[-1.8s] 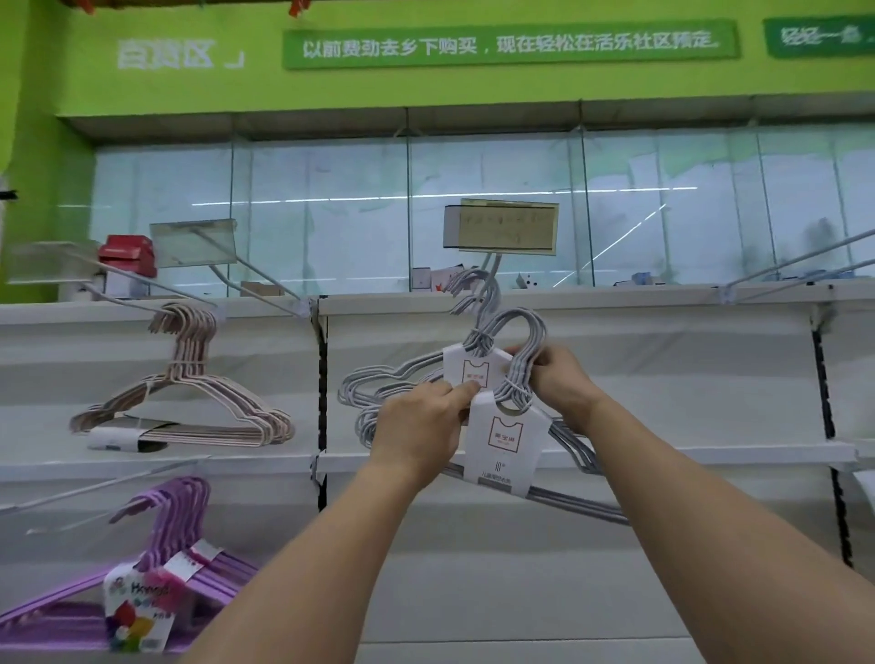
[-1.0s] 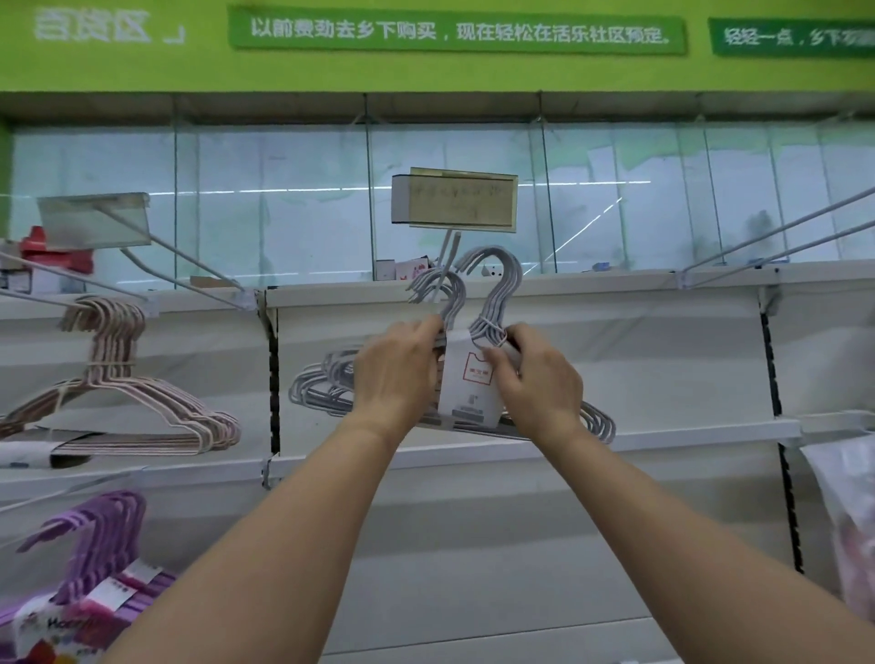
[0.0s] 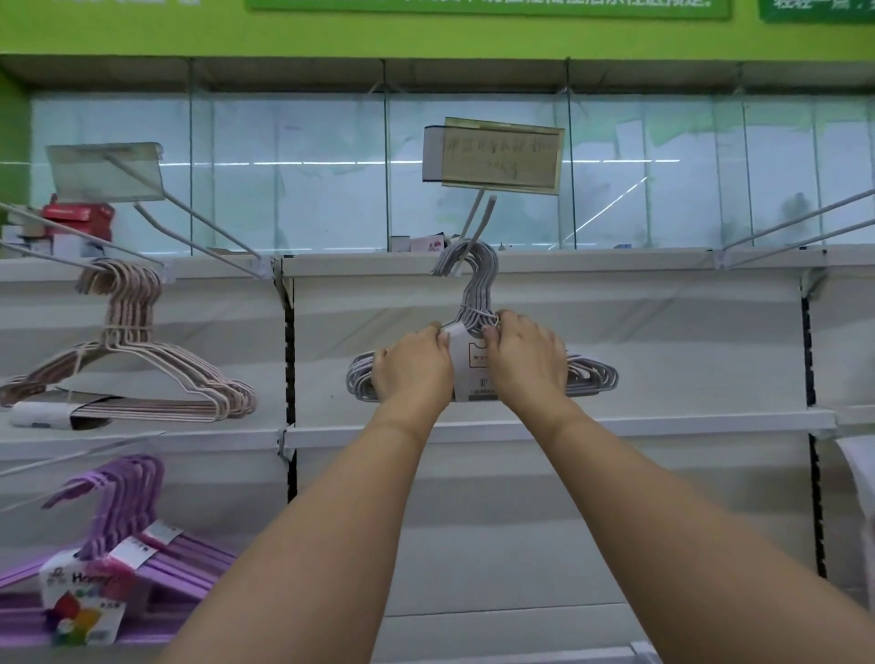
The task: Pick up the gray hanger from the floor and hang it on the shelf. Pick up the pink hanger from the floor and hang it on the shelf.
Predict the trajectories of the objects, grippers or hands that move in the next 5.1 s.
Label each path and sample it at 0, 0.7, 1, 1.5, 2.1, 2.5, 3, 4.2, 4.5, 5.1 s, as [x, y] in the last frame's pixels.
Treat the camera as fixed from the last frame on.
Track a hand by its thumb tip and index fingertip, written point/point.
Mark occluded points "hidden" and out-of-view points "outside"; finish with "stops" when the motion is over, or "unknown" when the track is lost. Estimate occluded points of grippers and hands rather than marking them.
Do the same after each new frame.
gray hanger pack with white label: [473, 359] [492, 359] [471, 353] [471, 353] hidden hidden hidden hidden hidden hidden
left hand: [438, 326]/[439, 329] [480, 362]/[462, 316] [555, 479]/[533, 428] outside unknown
right hand: [490, 323]/[497, 327] [550, 383]/[566, 351] [683, 548]/[695, 518] outside unknown

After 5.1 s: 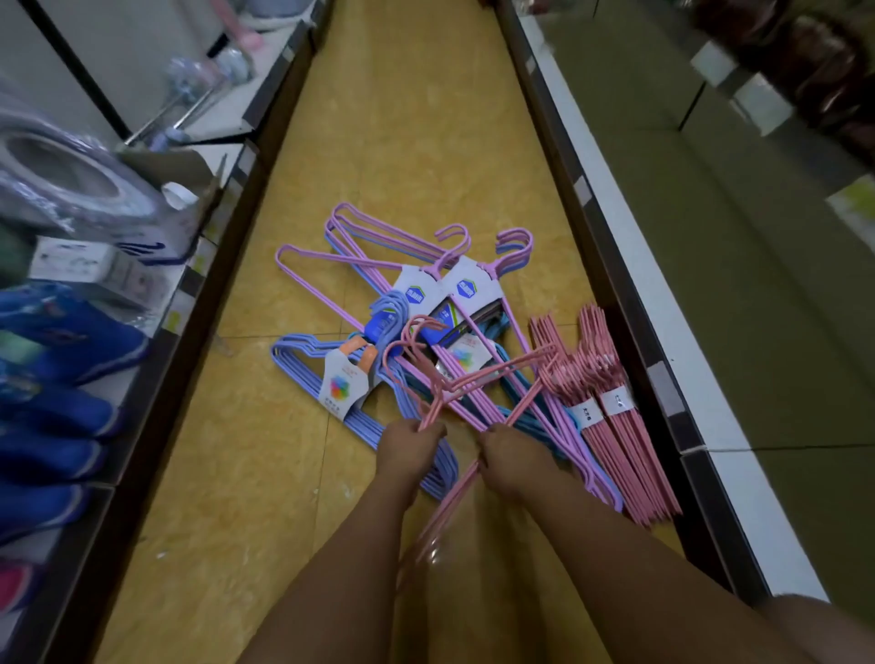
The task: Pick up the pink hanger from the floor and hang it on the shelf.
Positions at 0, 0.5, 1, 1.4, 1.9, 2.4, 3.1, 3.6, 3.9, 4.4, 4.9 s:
loose thin pink hangers: [451, 424] [461, 421] [489, 405] [493, 398] [478, 378] [462, 317] [97, 67] hidden hidden hidden hidden
left hand: [443, 426]/[431, 444] [447, 423]/[445, 438] [486, 394]/[493, 409] [483, 389]/[488, 398] [487, 377]/[485, 354] [502, 302]/[512, 296] unknown
right hand: [484, 455]/[482, 448] [561, 413]/[557, 393] [551, 384]/[546, 384] [573, 372]/[584, 373] [506, 370]/[500, 370] [510, 324]/[497, 324] unknown

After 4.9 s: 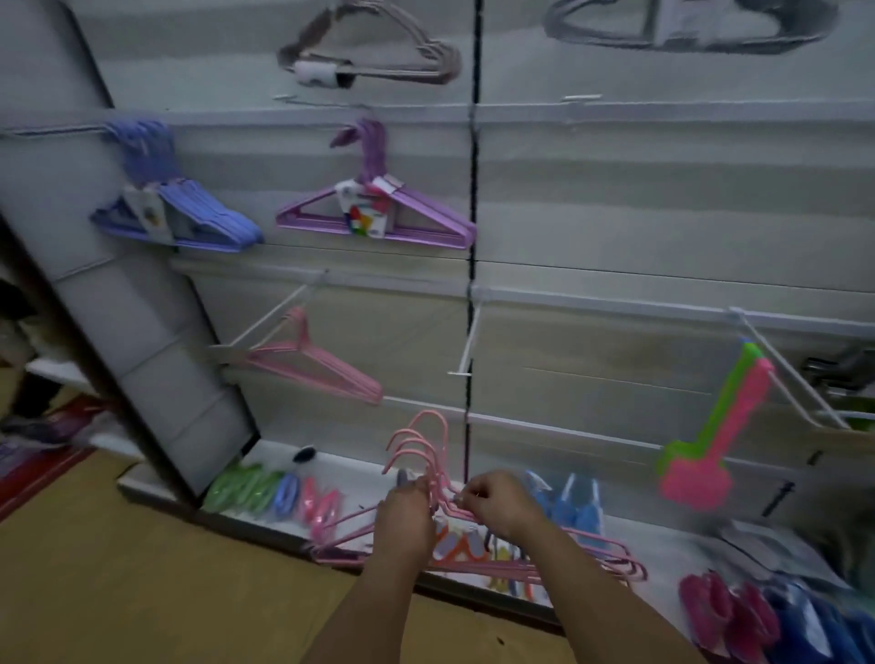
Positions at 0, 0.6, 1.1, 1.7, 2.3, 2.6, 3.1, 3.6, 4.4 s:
loose thin pink hangers: [451, 524] [330, 456] [328, 418] [302, 386] [307, 405] [296, 396] [280, 394] [283, 395] [269, 370]
left hand: [419, 506]/[428, 492] [303, 448]/[312, 405] [301, 411]/[312, 371] [264, 399]/[274, 402] [277, 413]/[286, 419] [272, 405]/[284, 412] [263, 402]/[273, 404] [267, 411]/[276, 417] [272, 375]/[285, 369]
right hand: [452, 496]/[470, 518] [337, 426]/[342, 437] [340, 388]/[340, 398] [338, 355]/[329, 357] [337, 382]/[337, 390] [308, 370]/[310, 378] [296, 372]/[297, 384] [304, 369]/[311, 360] [287, 343]/[278, 352]

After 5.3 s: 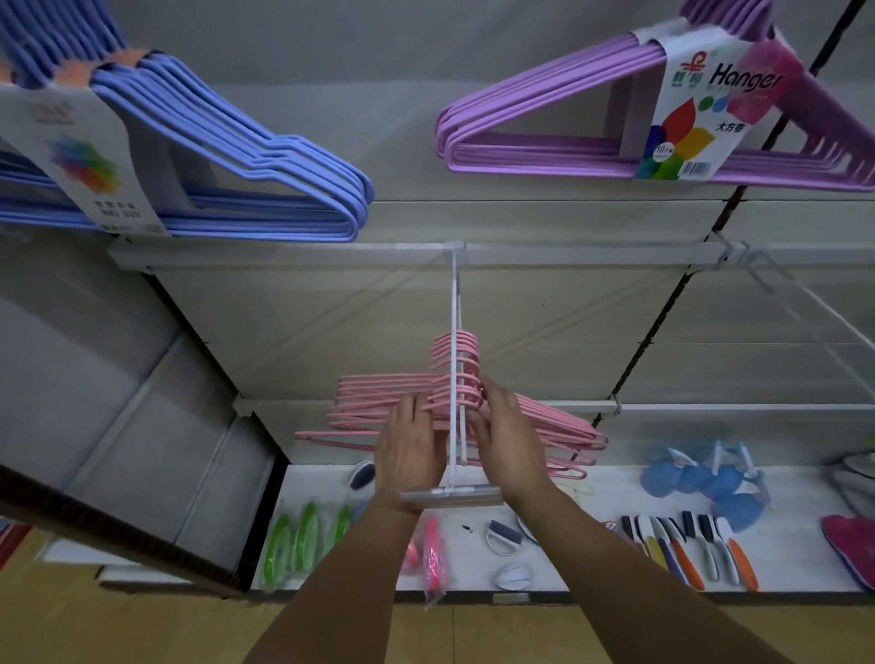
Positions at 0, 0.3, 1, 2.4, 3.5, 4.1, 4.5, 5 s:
loose thin pink hangers: [458, 422] [450, 421] [457, 402] [455, 415] [503, 457] hidden hidden hidden
left hand: [438, 427]/[432, 404] [463, 416]/[428, 362] [454, 365]/[439, 331] [353, 426]/[331, 417] outside unknown
right hand: [469, 405]/[474, 374] [463, 396]/[481, 352] [462, 359]/[478, 333] [554, 428]/[569, 420] outside unknown

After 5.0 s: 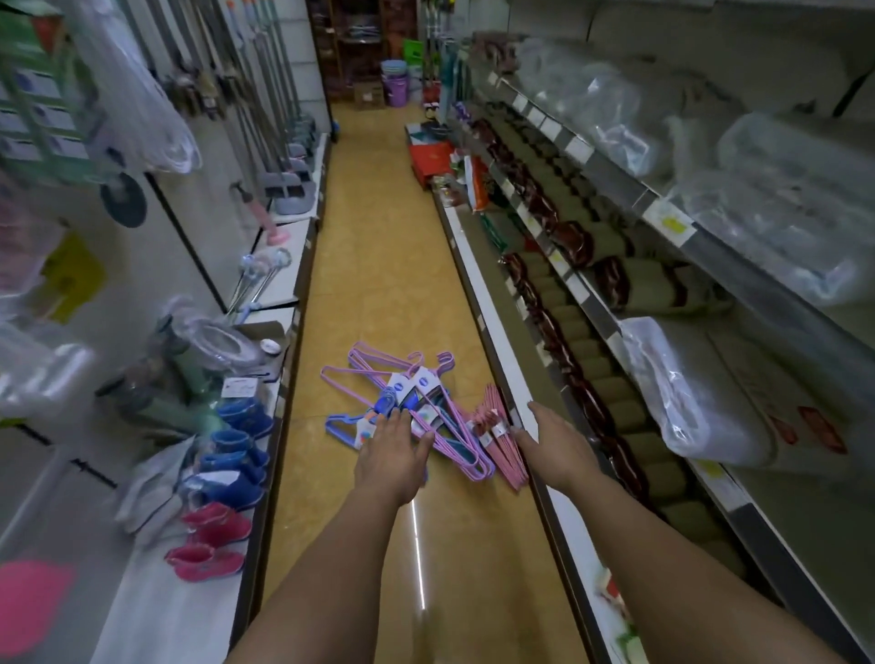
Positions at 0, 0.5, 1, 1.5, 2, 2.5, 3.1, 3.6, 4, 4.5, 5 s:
pink hanger pack with label: [488, 441] [488, 441] [488, 441] [488, 441] [474, 429] [474, 426] [480, 427] [473, 414] [469, 423] [467, 438] [466, 439]
pink hanger pack with label: [502, 431] [502, 431] [502, 431] [502, 431] [502, 431] [494, 412] [488, 408] [477, 391] [475, 396] [468, 402] [465, 387]
left hand: [428, 429]/[405, 406] [426, 378]/[410, 365] [462, 350]/[446, 344] [470, 403]/[462, 393] [472, 414]/[462, 408] [471, 414]/[467, 408] [480, 407]/[484, 405] [472, 395]/[473, 392] [470, 401]/[463, 396] [464, 416]/[466, 408] [462, 417]/[464, 411]
right hand: [513, 422]/[525, 403] [492, 356]/[504, 351] [497, 336]/[507, 335] [498, 396]/[498, 394] [475, 427]/[482, 414] [472, 414]/[481, 408] [472, 394]/[481, 395] [462, 379]/[471, 381] [479, 401]/[481, 390] [463, 408]/[471, 403] [474, 401]/[480, 400]

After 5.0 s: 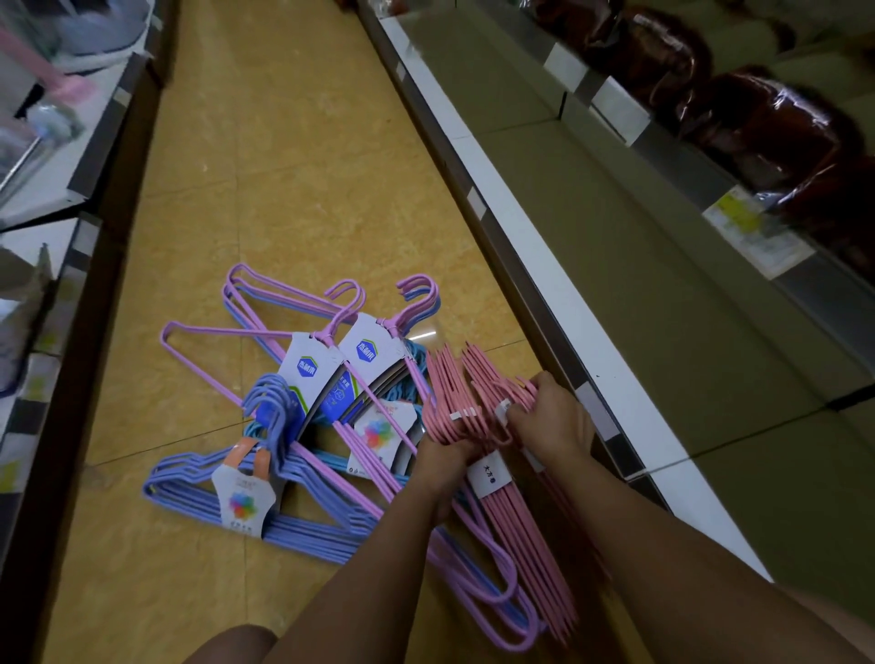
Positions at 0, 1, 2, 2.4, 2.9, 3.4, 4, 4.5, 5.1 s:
pink hanger pack with label: [485, 472] [493, 397] [463, 394] [409, 77] hidden hidden hidden hidden hidden
left hand: [478, 450]/[481, 426] [470, 369]/[471, 349] [444, 350]/[451, 345] outside unknown
right hand: [506, 398]/[523, 391] [516, 365]/[537, 352] [435, 427]/[461, 393] [487, 186]/[469, 81] unknown

